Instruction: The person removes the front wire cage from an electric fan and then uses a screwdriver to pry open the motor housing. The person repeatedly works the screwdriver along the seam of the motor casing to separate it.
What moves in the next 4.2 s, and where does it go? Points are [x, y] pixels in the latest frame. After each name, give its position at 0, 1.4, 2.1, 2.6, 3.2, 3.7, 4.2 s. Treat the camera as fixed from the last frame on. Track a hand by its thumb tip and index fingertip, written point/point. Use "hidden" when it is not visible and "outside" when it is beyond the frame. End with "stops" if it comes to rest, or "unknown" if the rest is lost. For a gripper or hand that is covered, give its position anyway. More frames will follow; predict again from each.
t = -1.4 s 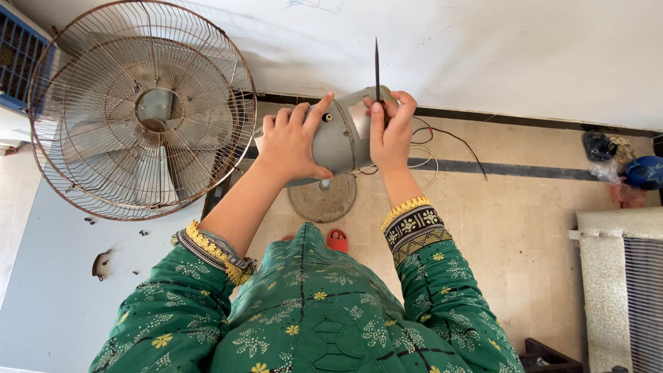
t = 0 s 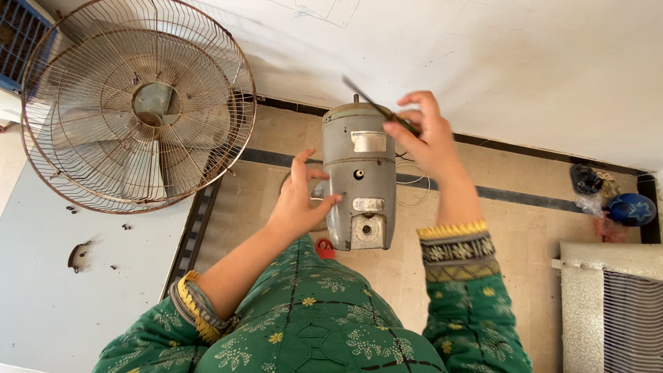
gray fan motor housing: [359, 174] [387, 160] [390, 153] [392, 149] [392, 151] [390, 149] [396, 146]
green-handled screwdriver: [387, 114] [437, 167] [426, 157] [406, 172] [422, 169] [414, 167] [413, 161]
left hand: [337, 200]/[310, 153] [379, 224]/[338, 170] [354, 183]/[371, 109] [355, 178]/[372, 106] [356, 180]/[372, 108] [356, 179]/[372, 107] [357, 174]/[376, 111]
right hand: [386, 129]/[401, 110] [440, 171]/[467, 162] [425, 154]/[451, 158] [395, 164]/[406, 159] [434, 162]/[461, 145] [411, 166]/[432, 139] [408, 173]/[410, 150]

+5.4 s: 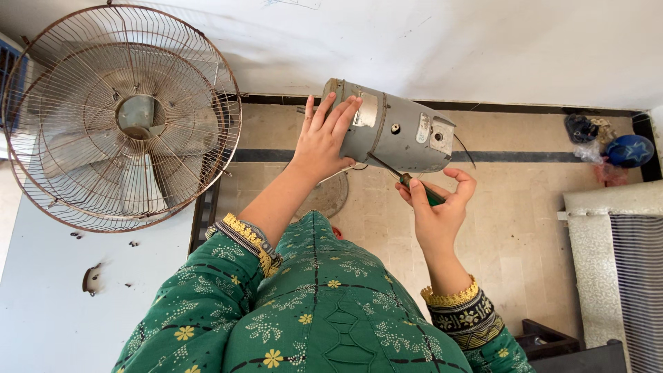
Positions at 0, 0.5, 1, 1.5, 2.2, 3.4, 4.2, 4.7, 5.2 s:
gray fan motor housing: [387, 130] [389, 122] [390, 117] [390, 122] [385, 151] [408, 162] [413, 161] [409, 157] [409, 153]
green-handled screwdriver: [406, 180] [407, 182] [396, 179] [396, 182] [473, 125] [448, 132] [439, 66] [374, 66] [373, 66]
left hand: [353, 165]/[359, 99] [343, 154]/[369, 98] [351, 145]/[373, 87] [350, 153]/[374, 94] [328, 173]/[359, 117] [424, 186]/[357, 154] [426, 182]/[367, 143] [449, 151]/[368, 114] [443, 159]/[376, 109]
right hand: [416, 182]/[443, 172] [410, 188]/[442, 183] [390, 189]/[408, 185] [409, 205]/[398, 199] [485, 146]/[490, 123] [467, 144]/[453, 133] [456, 80]/[467, 64] [382, 72]/[394, 44] [377, 72]/[384, 49]

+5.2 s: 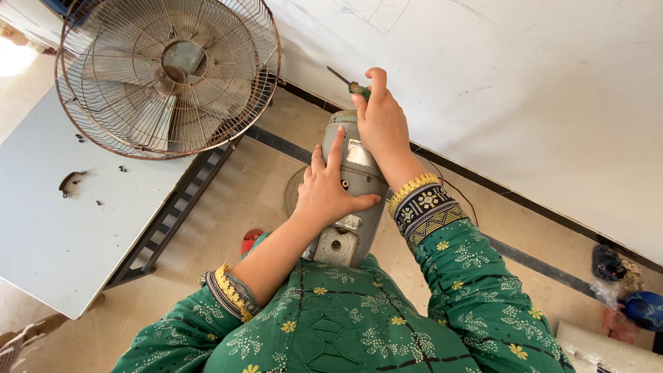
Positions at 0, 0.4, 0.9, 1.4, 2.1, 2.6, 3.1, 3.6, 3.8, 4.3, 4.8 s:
gray fan motor housing: [350, 184] [345, 185] [346, 183] [346, 181] [348, 183] [349, 182] [346, 206] [351, 211] stops
green-handled screwdriver: [354, 88] [358, 89] [356, 89] [357, 88] [356, 86] [359, 80] [401, 124] [420, 205] [440, 216] [417, 195] [422, 202]
left hand: [377, 204]/[337, 127] [363, 206]/[311, 138] [324, 183]/[326, 175] [330, 196]/[324, 172] [331, 200]/[325, 174] [331, 201]/[320, 174] [339, 232]/[318, 181] [364, 244]/[354, 198] [363, 248]/[352, 198] [363, 247]/[354, 199] [360, 247]/[357, 187]
right hand: [356, 96]/[370, 77] [359, 95]/[375, 76] [357, 96]/[375, 76] [359, 97]/[378, 76] [361, 92]/[376, 70] [362, 86]/[377, 63] [412, 139]/[433, 128] [431, 223]/[464, 210] [463, 221]/[498, 215] [431, 191]/[463, 178] [434, 200]/[439, 180]

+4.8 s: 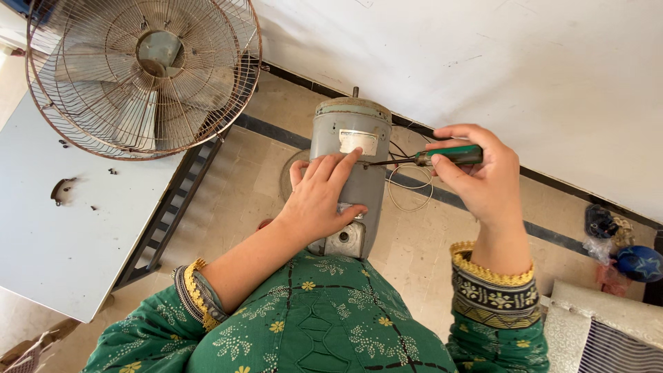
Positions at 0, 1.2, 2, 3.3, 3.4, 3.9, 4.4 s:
gray fan motor housing: [349, 176] [365, 182] [368, 183] [353, 159] [352, 157] stops
green-handled screwdriver: [424, 159] [412, 169] [438, 176] [422, 208] [415, 212] [409, 213] [412, 202]
left hand: [362, 213]/[354, 151] [377, 218]/[351, 147] [378, 220]/[353, 146] [335, 186]/[322, 110] [333, 181]/[319, 111] [342, 205]/[327, 118] [338, 202]/[328, 114]
right hand: [436, 155]/[440, 134] [405, 168]/[419, 132] [435, 193]/[414, 134] [423, 211]/[448, 181] [422, 212]/[438, 189] [418, 210]/[425, 192] [405, 212]/[428, 162]

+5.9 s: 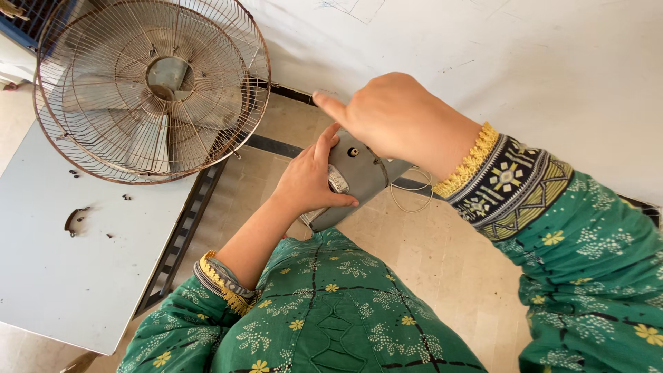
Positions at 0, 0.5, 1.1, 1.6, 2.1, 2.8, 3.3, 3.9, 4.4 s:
gray fan motor housing: [359, 168] [355, 165] [355, 165] [359, 185] [377, 177] [384, 165] [383, 148] stops
green-handled screwdriver: hidden [374, 144] [375, 141] [411, 142] [444, 169] [447, 135] [419, 215] [413, 224] [409, 222]
left hand: [354, 206]/[334, 124] [351, 206]/[330, 121] [346, 205]/[333, 124] [368, 240]/[335, 165] [418, 279]/[415, 204] [355, 207]/[368, 135] [358, 199]/[360, 125] [357, 202]/[364, 124] [357, 200]/[366, 126]
right hand: [377, 123]/[322, 91] [392, 142]/[340, 171] [414, 125]/[346, 132] [412, 152]/[451, 118] [446, 180]/[474, 178] [446, 147]/[471, 147] [427, 223]/[461, 223] [421, 231]/[446, 226] [413, 229]/[442, 215]

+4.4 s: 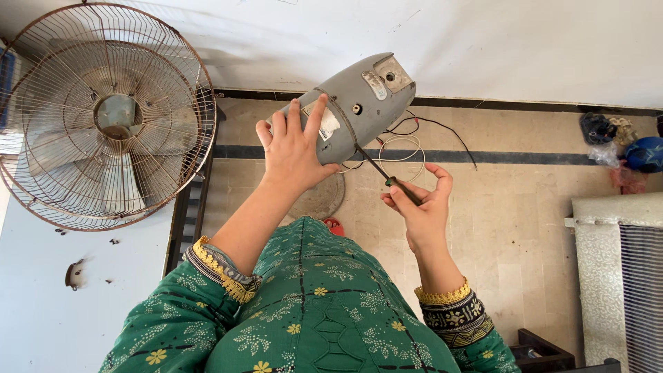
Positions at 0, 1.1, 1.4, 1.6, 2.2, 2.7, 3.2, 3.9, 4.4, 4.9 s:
gray fan motor housing: [345, 110] [348, 105] [355, 104] [357, 101] [358, 98] [359, 106] [363, 104] [364, 107] [365, 103] [371, 104]
green-handled screwdriver: [392, 181] [386, 186] [384, 186] [386, 183] [390, 178] [401, 178] [413, 171] [410, 131] [387, 128] [394, 137]
left hand: [336, 172]/[323, 95] [336, 166]/[312, 86] [342, 159]/[303, 80] [344, 154]/[304, 81] [342, 153]/[304, 83] [341, 160]/[301, 87] [349, 156]/[309, 90] [353, 160]/[319, 99] [356, 159]/[327, 99] [359, 158]/[330, 98]
right hand: [396, 187]/[425, 167] [386, 195]/[413, 183] [387, 194]/[411, 183] [390, 190]/[411, 180] [388, 190]/[406, 175] [405, 184]/[422, 167] [409, 180]/[443, 161] [410, 126]/[429, 81] [410, 138]/[376, 92] [407, 159]/[384, 164]

